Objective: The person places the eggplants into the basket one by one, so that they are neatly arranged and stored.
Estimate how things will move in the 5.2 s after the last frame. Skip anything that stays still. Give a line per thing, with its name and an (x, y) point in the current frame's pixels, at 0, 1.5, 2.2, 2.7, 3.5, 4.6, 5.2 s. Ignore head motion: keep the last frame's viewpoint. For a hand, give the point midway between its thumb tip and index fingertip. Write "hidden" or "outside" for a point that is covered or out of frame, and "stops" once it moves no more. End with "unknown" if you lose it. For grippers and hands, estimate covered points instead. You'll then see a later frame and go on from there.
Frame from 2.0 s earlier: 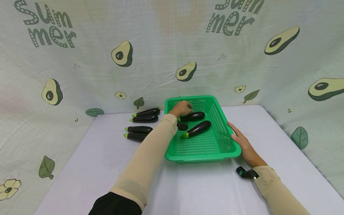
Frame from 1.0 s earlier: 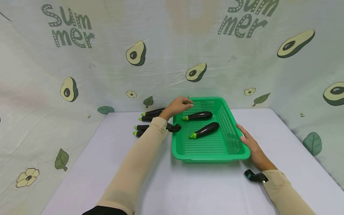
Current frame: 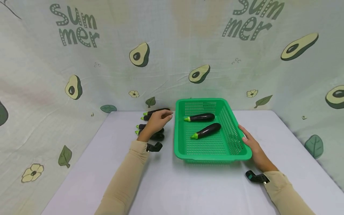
left hand: (173, 115) (145, 129) (145, 134) (146, 136) (148, 136) (147, 135) (147, 131)

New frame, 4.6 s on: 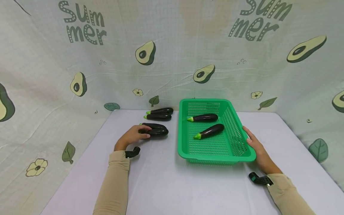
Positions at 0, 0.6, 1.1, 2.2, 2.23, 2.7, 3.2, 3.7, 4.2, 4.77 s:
dark purple eggplant: (154, 132) (154, 127) (158, 127) (160, 124) (160, 124) (161, 122) (170, 116) (182, 112) (190, 111) (198, 109)
left hand: (150, 134) (150, 130) (153, 130) (155, 126) (155, 126) (156, 123) (165, 117) (177, 113) (185, 112) (194, 109)

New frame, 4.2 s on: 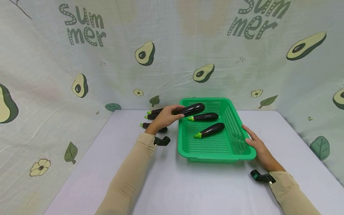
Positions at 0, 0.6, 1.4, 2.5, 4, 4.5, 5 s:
dark purple eggplant: (190, 110) (198, 108) (203, 106) (209, 112) (206, 119) stops
left hand: (185, 111) (194, 109) (200, 108) (208, 112) (205, 118) stops

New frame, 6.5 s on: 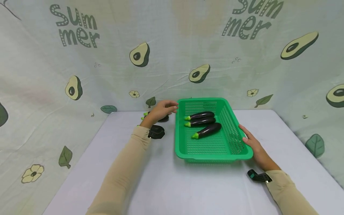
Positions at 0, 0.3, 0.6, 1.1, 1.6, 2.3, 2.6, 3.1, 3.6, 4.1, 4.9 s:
dark purple eggplant: (154, 129) (154, 129) (154, 129) (154, 129) (152, 129) (155, 129) (155, 129) (157, 126) (160, 121) (165, 114) (186, 106)
left hand: (179, 106) (169, 111) (163, 114) (149, 121) (146, 126) (152, 129) (155, 129) (157, 126) (160, 121) (165, 115) (186, 106)

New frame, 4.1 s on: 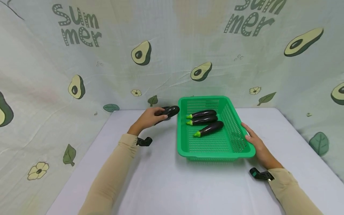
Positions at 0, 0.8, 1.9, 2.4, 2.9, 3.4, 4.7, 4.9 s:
dark purple eggplant: (167, 113) (187, 104) (205, 106) (212, 111) (214, 117) (214, 123) (211, 127) (210, 129)
left hand: (167, 114) (187, 104) (205, 107) (213, 112) (215, 117) (216, 124) (214, 129) (213, 130)

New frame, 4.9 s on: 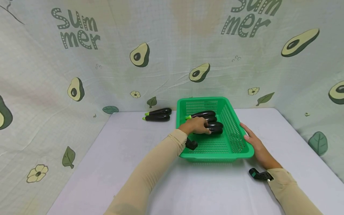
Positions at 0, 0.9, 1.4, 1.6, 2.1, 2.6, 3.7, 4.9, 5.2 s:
dark purple eggplant: (209, 130) (207, 130) (206, 134) stops
left hand: (212, 131) (211, 131) (210, 131) (209, 129) (202, 116) (185, 105) (158, 111) (153, 114) (154, 115)

